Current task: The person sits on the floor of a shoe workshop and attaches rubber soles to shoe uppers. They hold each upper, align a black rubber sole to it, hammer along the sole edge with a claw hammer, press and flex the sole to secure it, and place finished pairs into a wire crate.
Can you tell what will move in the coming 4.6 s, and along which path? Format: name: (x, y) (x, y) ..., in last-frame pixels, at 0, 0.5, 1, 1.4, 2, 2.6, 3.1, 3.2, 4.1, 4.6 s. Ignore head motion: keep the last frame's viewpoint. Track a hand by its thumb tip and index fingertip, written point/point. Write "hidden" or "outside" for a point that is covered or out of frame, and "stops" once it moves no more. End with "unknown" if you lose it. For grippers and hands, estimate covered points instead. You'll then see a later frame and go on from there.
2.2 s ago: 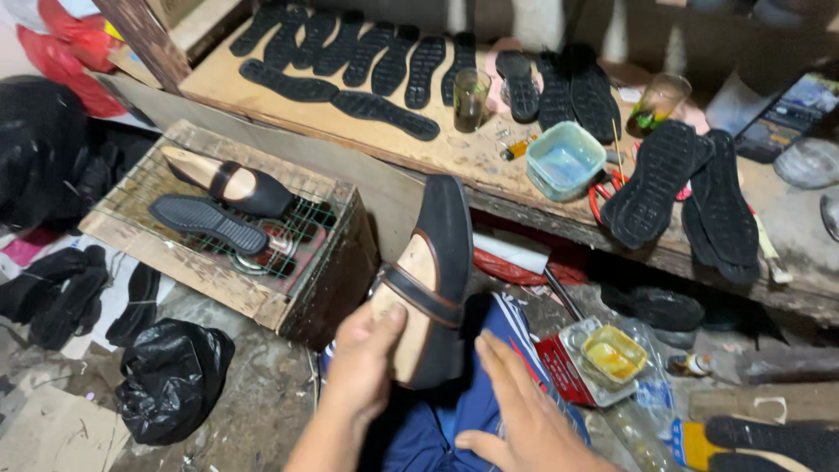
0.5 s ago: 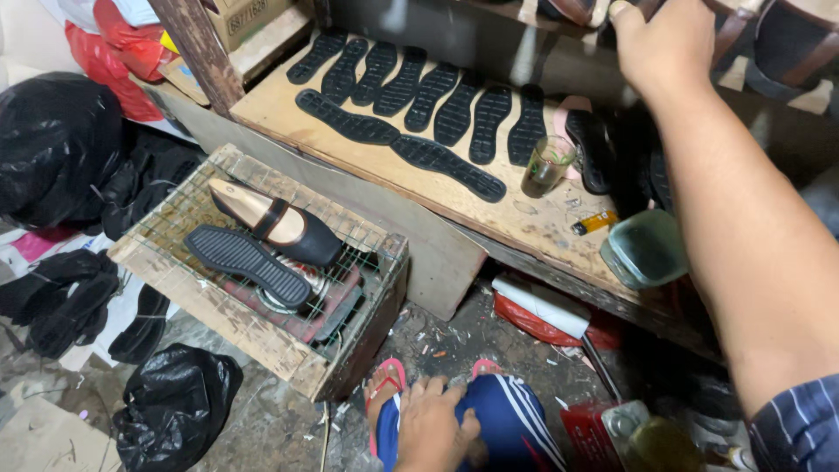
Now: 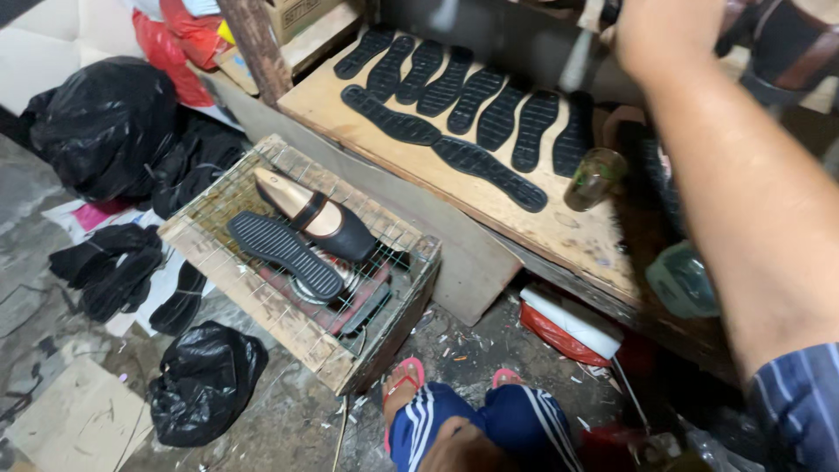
wooden-handled hammer: hidden (476, 424) (382, 376) (565, 432) (536, 190) (548, 208) stops
black strap shoe upper on a last: hidden (781, 27) outside outside outside (531, 451) (509, 426) (511, 415) (533, 382) (529, 362)
black strap shoe upper on a last: (313, 215) (313, 215) (313, 215) (313, 215) (313, 215) (313, 215) (313, 215) (313, 215) (318, 213) (279, 246)
left hand: (497, 461)/(492, 446) (474, 414)/(458, 405) (338, 391)/(336, 364) (517, 441)/(509, 398) outside/(467, 441) (478, 425)/(461, 376) (423, 382)/(413, 333) (414, 376)/(412, 337) (329, 177)/(273, 202) (254, 232)/(268, 215)

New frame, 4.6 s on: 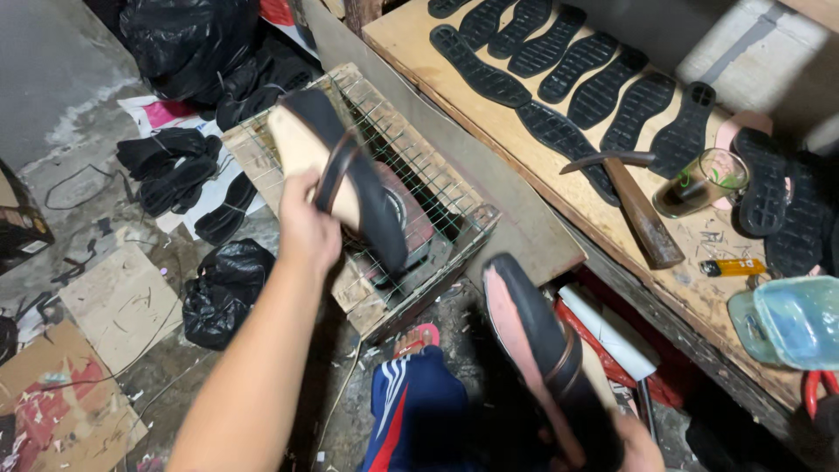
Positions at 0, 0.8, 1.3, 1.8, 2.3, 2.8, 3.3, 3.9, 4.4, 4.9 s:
black strap shoe upper on a last: (551, 361) (413, 159) (384, 145) (376, 156) stops
black strap shoe upper on a last: (338, 177) (410, 402) (399, 405) (280, 380) (318, 308) (326, 300) (327, 299) (329, 304) (297, 324) (332, 396)
left hand: (312, 160)/(328, 146) (386, 398)/(419, 384) (403, 399)/(426, 381) (291, 372)/(286, 346) (350, 251)/(328, 229) (358, 234)/(350, 222) (338, 212)/(356, 210) (333, 210)/(355, 206) (291, 299)/(286, 290) (322, 425)/(257, 397)
right hand: (596, 391)/(562, 387) (437, 189)/(442, 149) (414, 185)/(420, 143) (424, 379)/(423, 366) (442, 439)/(438, 423) (440, 442)/(438, 430) (439, 447)/(437, 434) (436, 447)/(433, 433) (397, 455)/(405, 402) (384, 406)/(376, 369)

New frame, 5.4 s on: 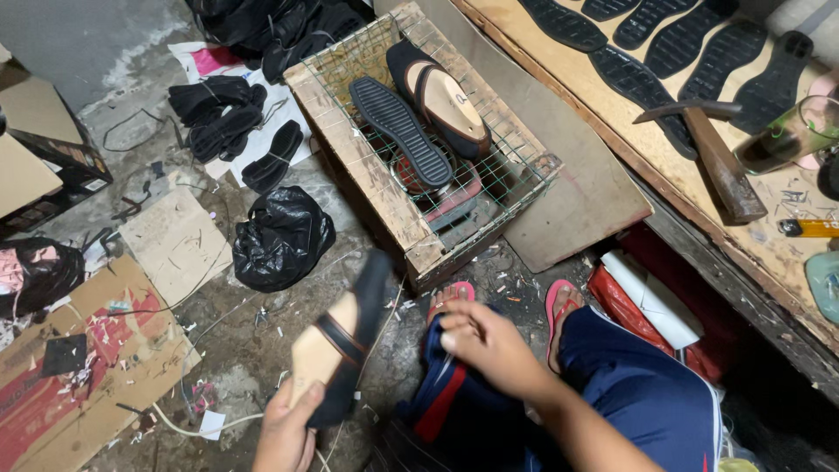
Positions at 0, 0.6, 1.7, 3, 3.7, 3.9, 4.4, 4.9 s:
black strap shoe upper on a last: (341, 341) (353, 224) hidden (455, 420) (501, 422) stops
black ribbed rubber sole: hidden hidden outside outside outside outside (535, 261) (537, 162)
left hand: (320, 386)/(322, 364) (368, 222)/(359, 202) (360, 209)/(358, 196) (387, 393)/(419, 393) (438, 368)/(424, 340) (579, 453)/(571, 370) (497, 208)/(510, 217) (409, 160)/(397, 150)
right hand: (447, 338)/(442, 317) outside unknown

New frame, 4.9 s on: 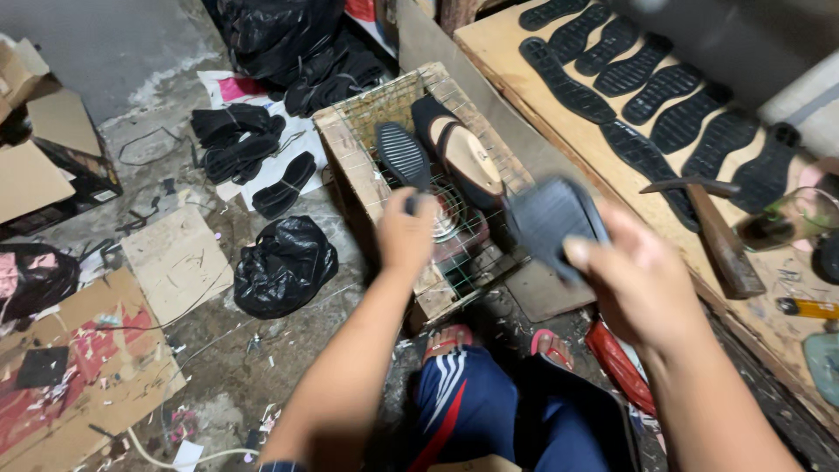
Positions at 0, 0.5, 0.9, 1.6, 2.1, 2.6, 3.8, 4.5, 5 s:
black ribbed rubber sole: (405, 164) (361, 263) (361, 285) (364, 250) hidden hidden hidden (340, 243) (346, 241)
black ribbed rubber sole: (556, 228) (416, 176) stops
left hand: (420, 201)/(408, 191) (343, 319)/(360, 282) (355, 303)/(367, 271) (369, 263)/(364, 256) (399, 243)/(392, 240) (393, 242)/(388, 239) (406, 244)/(386, 232) (357, 232)/(378, 218) (369, 225)/(385, 212)
right hand: (573, 249)/(562, 203) (443, 212)/(454, 191) (477, 240)/(488, 224) (582, 364)/(575, 353) (564, 374)/(560, 361) (559, 378)/(557, 363) stops

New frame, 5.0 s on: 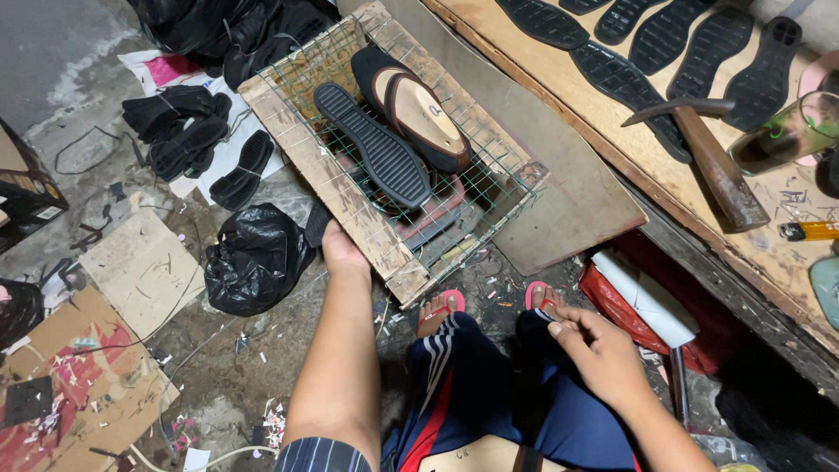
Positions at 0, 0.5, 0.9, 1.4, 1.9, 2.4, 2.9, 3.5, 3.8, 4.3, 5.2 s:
black strap shoe upper on a last: (511, 456) (511, 456) (511, 456) (511, 456) outside (517, 378) (459, 356) (479, 393) (479, 394) (479, 399) (473, 413)
black ribbed rubber sole: (317, 223) (322, 224) (328, 225) (293, 251) (639, 433) outside (526, 442) (499, 416) (500, 415) (500, 419) (493, 440)
left hand: (339, 201)/(354, 185) (337, 198)/(363, 186) (341, 193)/(361, 184) (256, 242)/(283, 251) (607, 446)/(603, 386) (536, 414)/(532, 333) (468, 390)/(453, 300) (497, 424)/(475, 317) (493, 415)/(480, 323) (490, 411)/(481, 327) (473, 409)/(468, 342)
right hand: (556, 332)/(559, 315) (557, 332)/(560, 317) (558, 333)/(559, 317) (550, 319)/(549, 304) (641, 441)/(633, 382) outside/(749, 442) (541, 423)/(532, 384) (525, 404)/(515, 362) (526, 403)/(514, 362) (525, 405)/(513, 365) (515, 424)/(503, 381)

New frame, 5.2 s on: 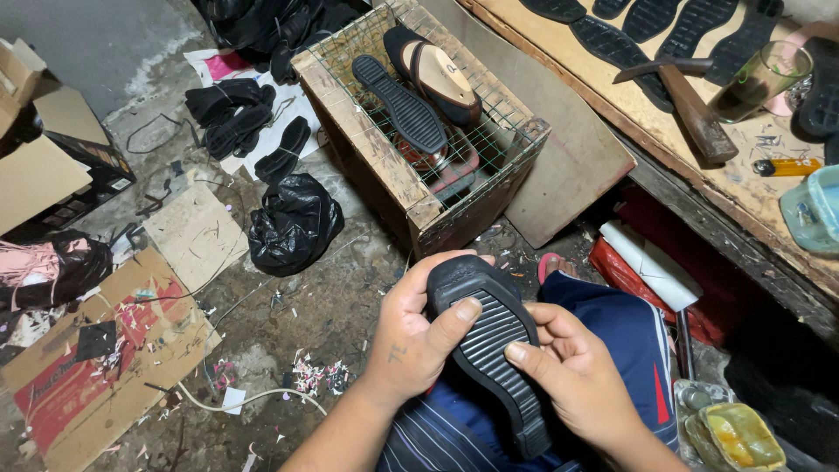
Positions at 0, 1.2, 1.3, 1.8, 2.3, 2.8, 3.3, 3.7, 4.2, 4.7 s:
black strap shoe upper on a last: (477, 330) (445, 324) (438, 326) (423, 313) (574, 353) (550, 368) (549, 379) (534, 382) (503, 376) (496, 372)
black ribbed rubber sole: (493, 351) (450, 327) (437, 324) (422, 314) (585, 375) (567, 389) (575, 394) (558, 400) (548, 396) (515, 405)
left hand: (473, 305)/(473, 260) (410, 275)/(420, 250) (385, 265)/(397, 244) (369, 266)/(370, 254) (484, 395)/(482, 361) (481, 428)/(493, 381) (510, 458)/(523, 391) (520, 388)/(496, 364) (537, 278)/(542, 288) (513, 296)/(520, 296)
right hand: (515, 349)/(507, 316) (486, 365)/(488, 337) (480, 379)/(480, 357) (488, 366)/(482, 344) (701, 390)/(704, 356) (672, 383)/(669, 360) (648, 386)/(641, 365) (627, 384)/(624, 360) (573, 413)/(569, 366) (542, 393)/(548, 345)

